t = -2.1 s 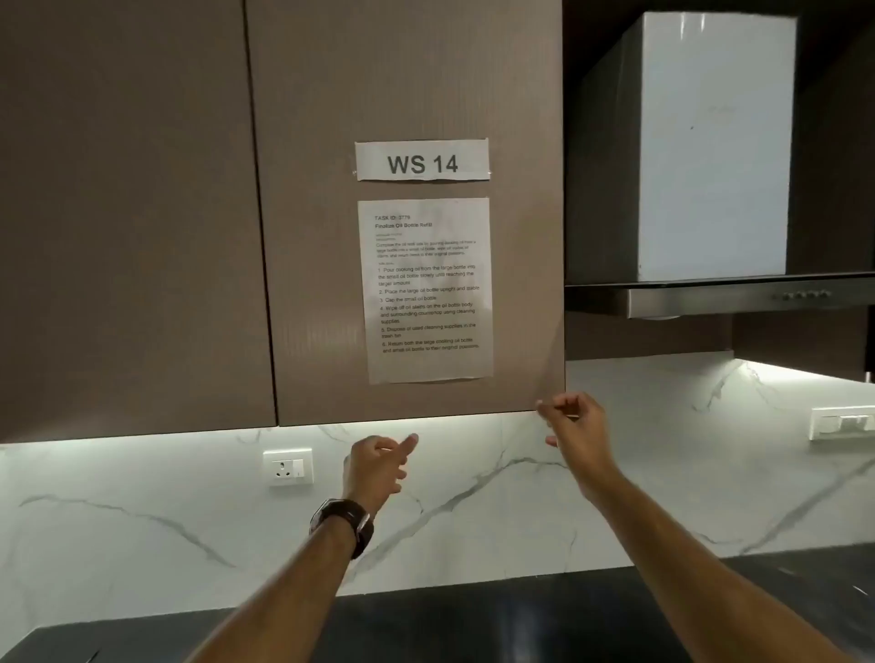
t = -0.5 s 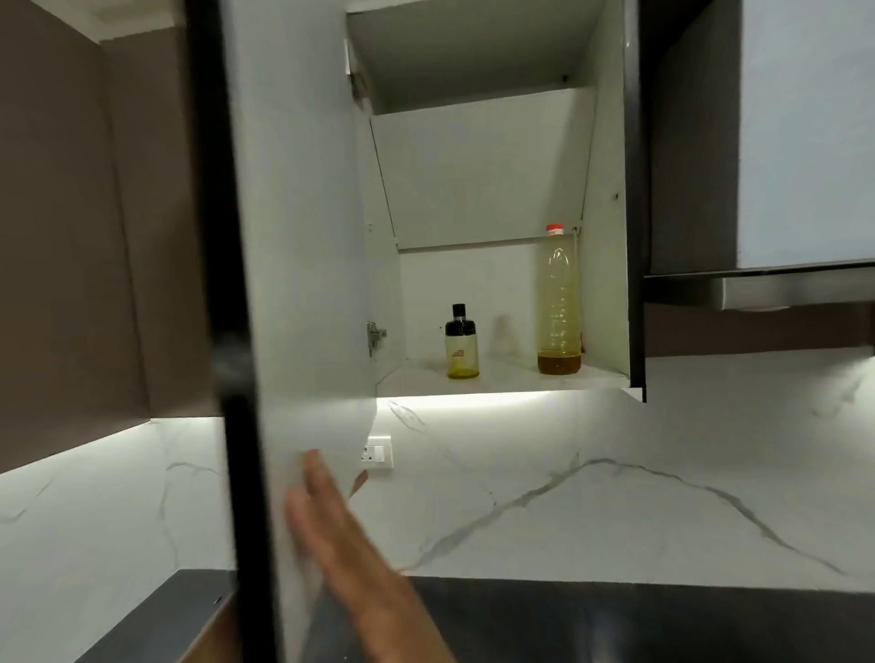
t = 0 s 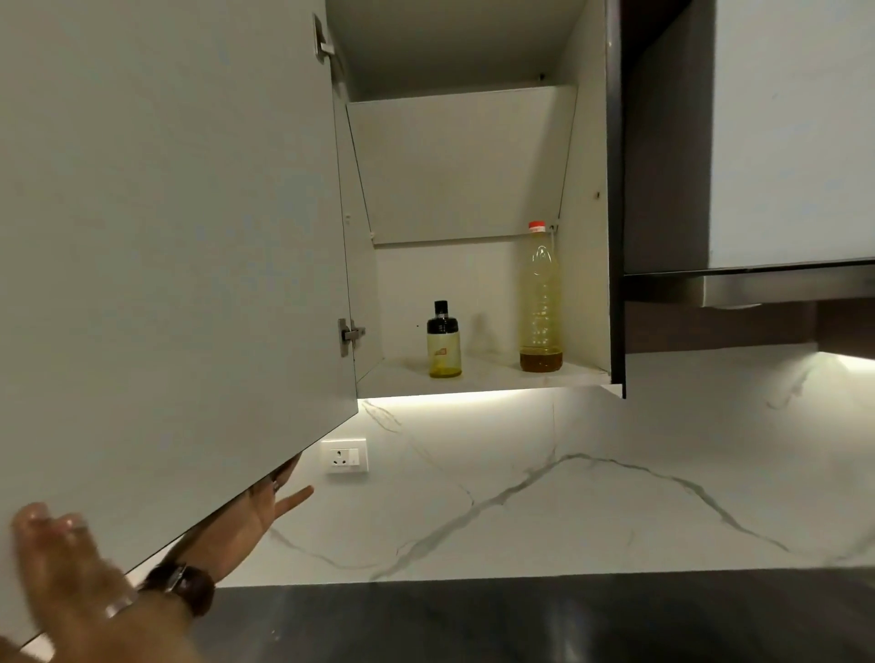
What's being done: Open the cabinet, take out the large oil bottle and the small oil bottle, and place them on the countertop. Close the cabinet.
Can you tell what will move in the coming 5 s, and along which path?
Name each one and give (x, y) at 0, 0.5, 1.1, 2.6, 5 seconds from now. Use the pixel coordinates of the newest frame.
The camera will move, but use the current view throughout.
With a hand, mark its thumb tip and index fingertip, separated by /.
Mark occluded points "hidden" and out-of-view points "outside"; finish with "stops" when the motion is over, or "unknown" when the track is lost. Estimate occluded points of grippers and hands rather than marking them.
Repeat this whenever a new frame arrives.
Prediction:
brown cabinet door with paper signs: hidden (208, 266) (208, 266) (208, 266) (459, 231)
large clear oil bottle: (540, 301) (540, 301) (540, 302) outside outside
small oil bottle: (443, 351) (443, 351) (444, 348) outside hidden
red bottle cap: (537, 224) (537, 224) (537, 223) (579, 646) outside
black bottle cap: (442, 314) (442, 314) (441, 313) outside hidden

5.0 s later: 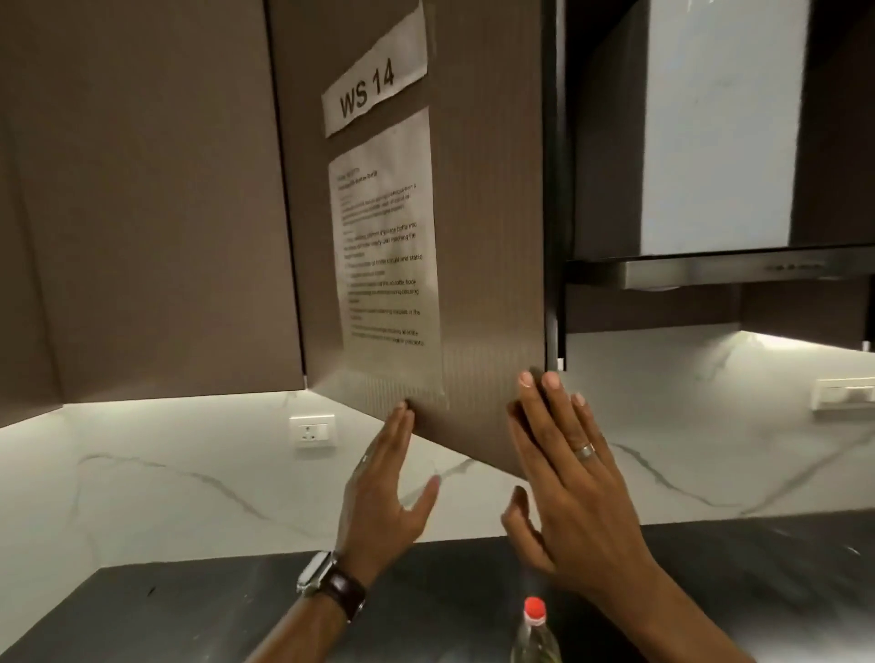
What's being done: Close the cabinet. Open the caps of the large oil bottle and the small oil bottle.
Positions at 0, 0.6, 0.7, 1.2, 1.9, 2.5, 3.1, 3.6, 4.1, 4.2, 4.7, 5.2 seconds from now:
brown cabinet door with paper signs: (410, 219) (433, 217) (429, 223) (425, 232) (441, 365) stops
large clear oil bottle: (536, 643) (536, 643) (536, 643) (536, 643) (536, 643) (541, 649) (541, 657) (538, 660) outside outside outside outside
red bottle cap: (535, 607) (535, 607) (535, 607) (535, 607) (535, 607) (534, 602) (536, 604) (536, 603) (535, 604) (535, 604) (583, 610) outside
left hand: (431, 462)/(408, 403) (444, 421)/(437, 369) (448, 421)/(438, 368) (452, 425)/(437, 369) (512, 601)/(479, 551) (560, 656)/(536, 624) (559, 655)/(533, 617) (557, 655)/(530, 620) (560, 661)/(531, 621) (560, 660)/(530, 620) outside/(528, 622) outside/(528, 627)
right hand: (512, 484)/(515, 398) (523, 446)/(535, 373) (511, 441)/(527, 370) (509, 413)/(524, 356) (520, 526)/(547, 548) (516, 590)/(554, 612) (516, 594)/(542, 594) (510, 596)/(553, 601) (513, 598)/(540, 580) (513, 599)/(540, 593) (574, 615)/(572, 598) outside

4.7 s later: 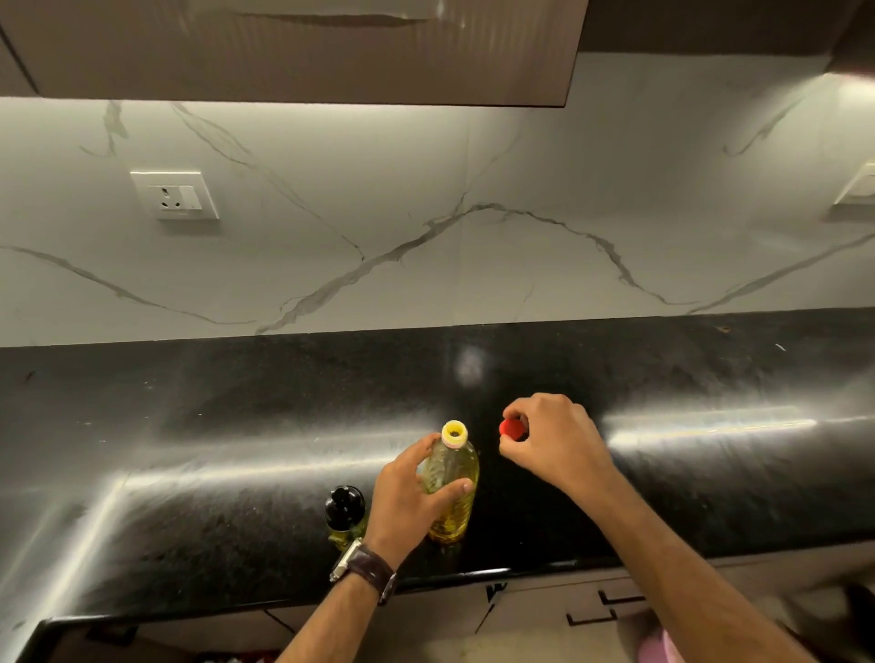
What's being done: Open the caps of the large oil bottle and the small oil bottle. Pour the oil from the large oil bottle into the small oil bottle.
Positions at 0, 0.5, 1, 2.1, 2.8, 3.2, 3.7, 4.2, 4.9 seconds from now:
large clear oil bottle: (450, 485) (451, 484) (451, 483) (451, 483) (451, 483) (451, 483) (451, 483) (446, 476) (447, 465)
small oil bottle: (347, 525) (347, 525) (347, 525) (332, 519) (344, 510) (345, 510) (347, 509) (347, 497) (347, 495)
red bottle cap: (513, 428) (588, 513) (592, 524) stops
black bottle cap: (344, 504) (344, 504) (344, 504) (343, 498) (509, 544) (537, 524) stops
left hand: (471, 481)/(446, 436) (469, 487)/(446, 439) (470, 476)/(426, 425) (357, 520)/(350, 498) (372, 528)/(341, 496) (373, 530)/(346, 497) (376, 530)/(352, 494) (376, 515)/(352, 481) (376, 512)/(351, 479)
right hand: (501, 436)/(503, 415) (584, 525)/(593, 533) (580, 527)/(594, 507) (322, 488)/(358, 486) (492, 528)/(520, 534) (524, 511)/(548, 519) (482, 534)/(524, 488) (413, 508)/(448, 466) (450, 508)/(452, 438)

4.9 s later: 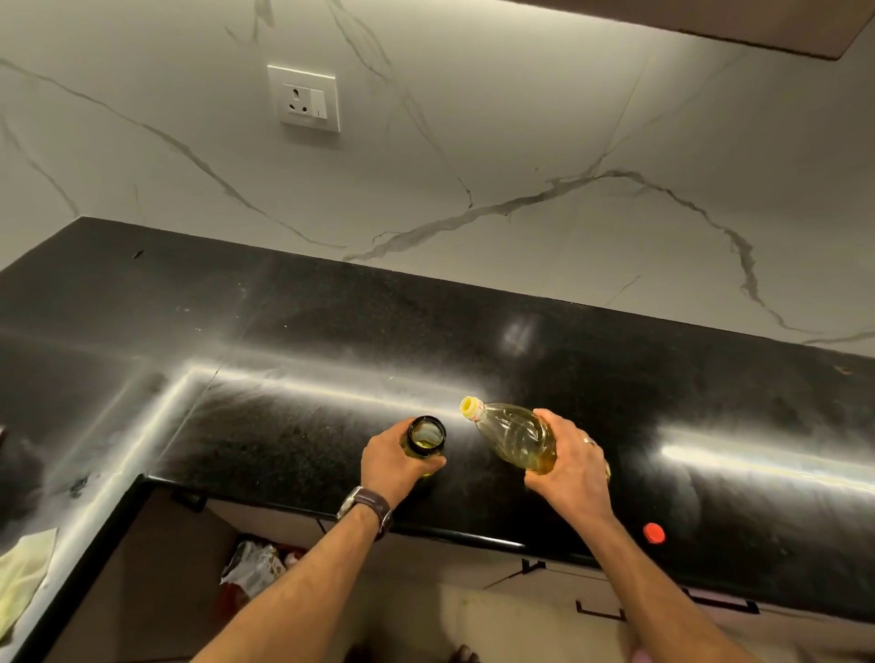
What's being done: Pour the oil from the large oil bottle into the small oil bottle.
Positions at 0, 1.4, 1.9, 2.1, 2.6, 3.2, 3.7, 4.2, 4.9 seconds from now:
large clear oil bottle: (530, 439) (534, 434) (538, 432) (539, 431) (540, 429) (541, 427) stops
right hand: (522, 480)/(539, 413) (532, 468)/(526, 404) (537, 462)/(526, 400) (538, 460)/(527, 399) (538, 452)/(526, 397) (537, 444)/(526, 393) (538, 438)/(526, 391) stops

